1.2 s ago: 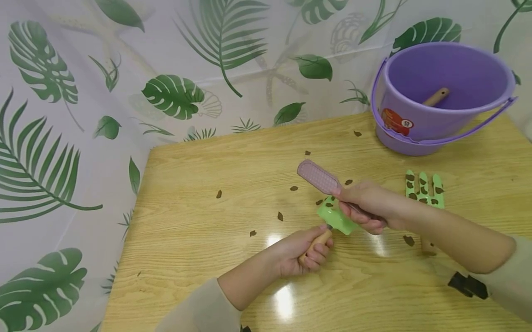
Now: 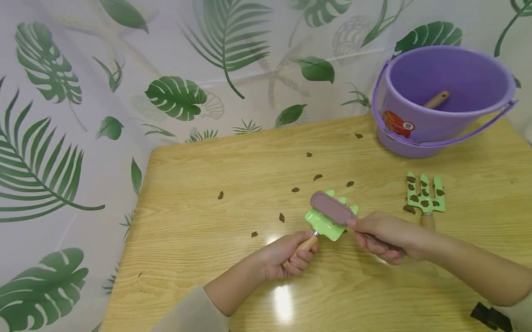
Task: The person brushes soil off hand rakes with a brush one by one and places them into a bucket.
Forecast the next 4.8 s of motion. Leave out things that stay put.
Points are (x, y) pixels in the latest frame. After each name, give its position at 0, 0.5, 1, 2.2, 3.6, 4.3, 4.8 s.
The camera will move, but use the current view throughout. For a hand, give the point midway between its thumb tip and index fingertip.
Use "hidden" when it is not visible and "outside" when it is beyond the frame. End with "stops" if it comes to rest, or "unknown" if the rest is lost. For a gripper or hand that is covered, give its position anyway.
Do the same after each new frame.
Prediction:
green hand rake with wooden handle: (319, 230) (320, 232) (316, 227) (311, 221) (307, 204) stops
mauve handled brush: (352, 221) (369, 208) (376, 201) (387, 191) (329, 217) (335, 218) (347, 210)
left hand: (318, 235) (319, 236) (317, 233) (310, 227) (305, 199) (306, 204) (305, 204)
right hand: (357, 230) (369, 217) (373, 209) (383, 196) (332, 223) (337, 224) (347, 216)

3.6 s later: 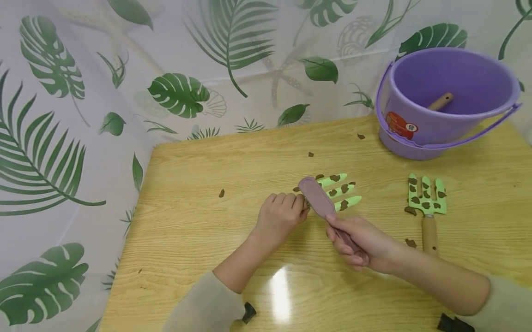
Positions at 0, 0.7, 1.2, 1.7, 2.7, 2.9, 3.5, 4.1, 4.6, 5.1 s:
mauve handled brush: (331, 217) (337, 219) (349, 211) (355, 206) (359, 202) (351, 205) (332, 216) (335, 211) (357, 204) (370, 198)
right hand: (334, 223) (338, 224) (349, 217) (354, 210) (358, 209) (352, 212) (335, 222) (338, 217) (356, 209) (365, 202)

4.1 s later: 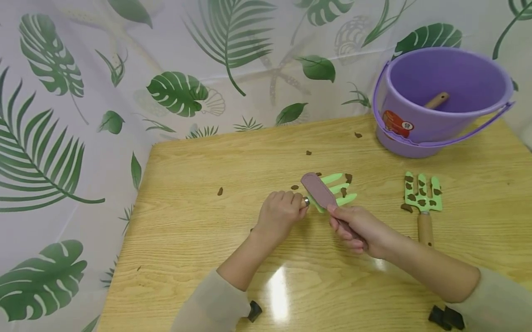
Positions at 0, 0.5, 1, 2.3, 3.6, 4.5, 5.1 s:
green hand rake with wooden handle: (309, 201) (307, 201) (303, 200) (300, 201) (301, 200) (299, 203) (295, 193)
mauve handled brush: (332, 208) (354, 201) (367, 195) (327, 216) (347, 205) (355, 202) (372, 198)
left hand: (306, 200) (302, 203) (299, 202) (300, 199) (298, 200) (295, 202) (292, 195)
right hand: (335, 214) (353, 206) (362, 199) (331, 221) (347, 213) (355, 207) (369, 201)

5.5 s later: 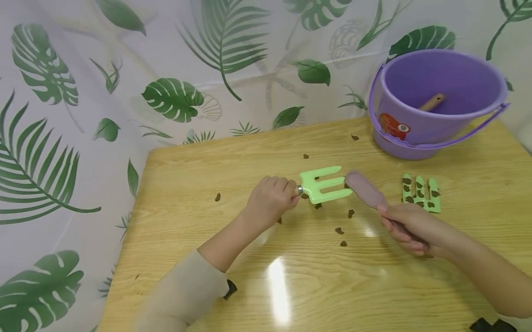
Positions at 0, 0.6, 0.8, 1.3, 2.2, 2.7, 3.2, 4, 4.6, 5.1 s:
green hand rake with wooden handle: (306, 189) (326, 177) (335, 158) (368, 111) (409, 103) (414, 101) stops
green hand rake with wooden handle: (423, 206) (423, 206) (423, 206) (423, 206) (423, 206) (423, 206) (423, 206) (423, 206) (433, 216) (424, 207)
mauve handled brush: (382, 207) (439, 215) (447, 227) (453, 229) (458, 230) (477, 232) (490, 218) (490, 193) (487, 196) (483, 200)
left hand: (300, 188) (320, 175) (330, 161) (359, 128) (398, 94) (411, 98) (388, 156) (408, 213) (418, 231) (407, 219)
right hand: (383, 213) (439, 225) (450, 235) (455, 237) (455, 238) (471, 240) (483, 224) (481, 199) (475, 202) (475, 205)

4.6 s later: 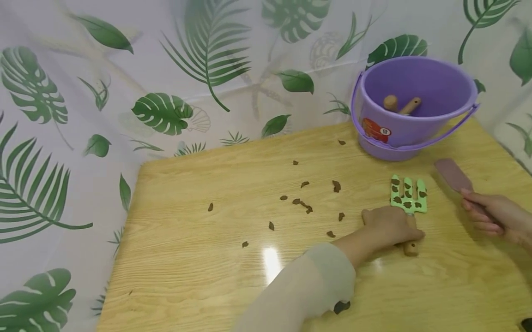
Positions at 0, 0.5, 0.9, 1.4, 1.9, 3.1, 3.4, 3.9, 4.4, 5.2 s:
green hand rake with wooden handle: (410, 211) (399, 203) (393, 198) (393, 199) (383, 199) (338, 213) (328, 214) (316, 220) (311, 224) (301, 226)
mauve handled brush: (466, 192) (464, 196) (465, 197) (463, 199) (449, 198) (368, 216) (351, 219) (345, 220) (345, 217) (361, 209)
left hand: (406, 230) (394, 218) (400, 201) (384, 197) (374, 200) (331, 214) (321, 216) (312, 222) (307, 227) (302, 230)
right hand: (456, 198) (456, 201) (457, 203) (456, 205) (445, 206) (375, 220) (357, 223) (351, 224) (349, 223) (363, 215)

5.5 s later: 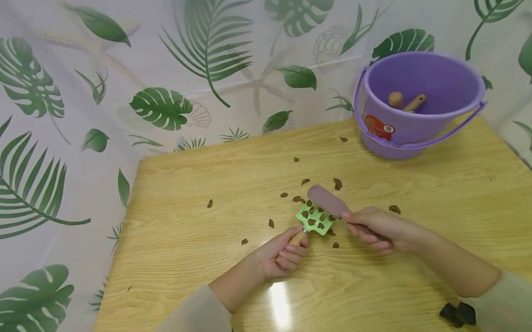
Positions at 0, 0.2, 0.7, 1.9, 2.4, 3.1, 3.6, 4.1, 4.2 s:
green hand rake with wooden handle: (307, 228) (309, 227) (307, 228) (300, 222) (293, 214) (302, 218) (306, 221) stops
mauve handled brush: (347, 215) (333, 219) (327, 227) (338, 235) (354, 233) (342, 220) (331, 225) stops
left hand: (307, 228) (309, 227) (307, 229) (300, 225) (294, 217) (301, 218) (307, 222) (304, 225) (304, 225)
right hand: (351, 219) (340, 223) (334, 231) (345, 240) (360, 238) (349, 227) (338, 230) stops

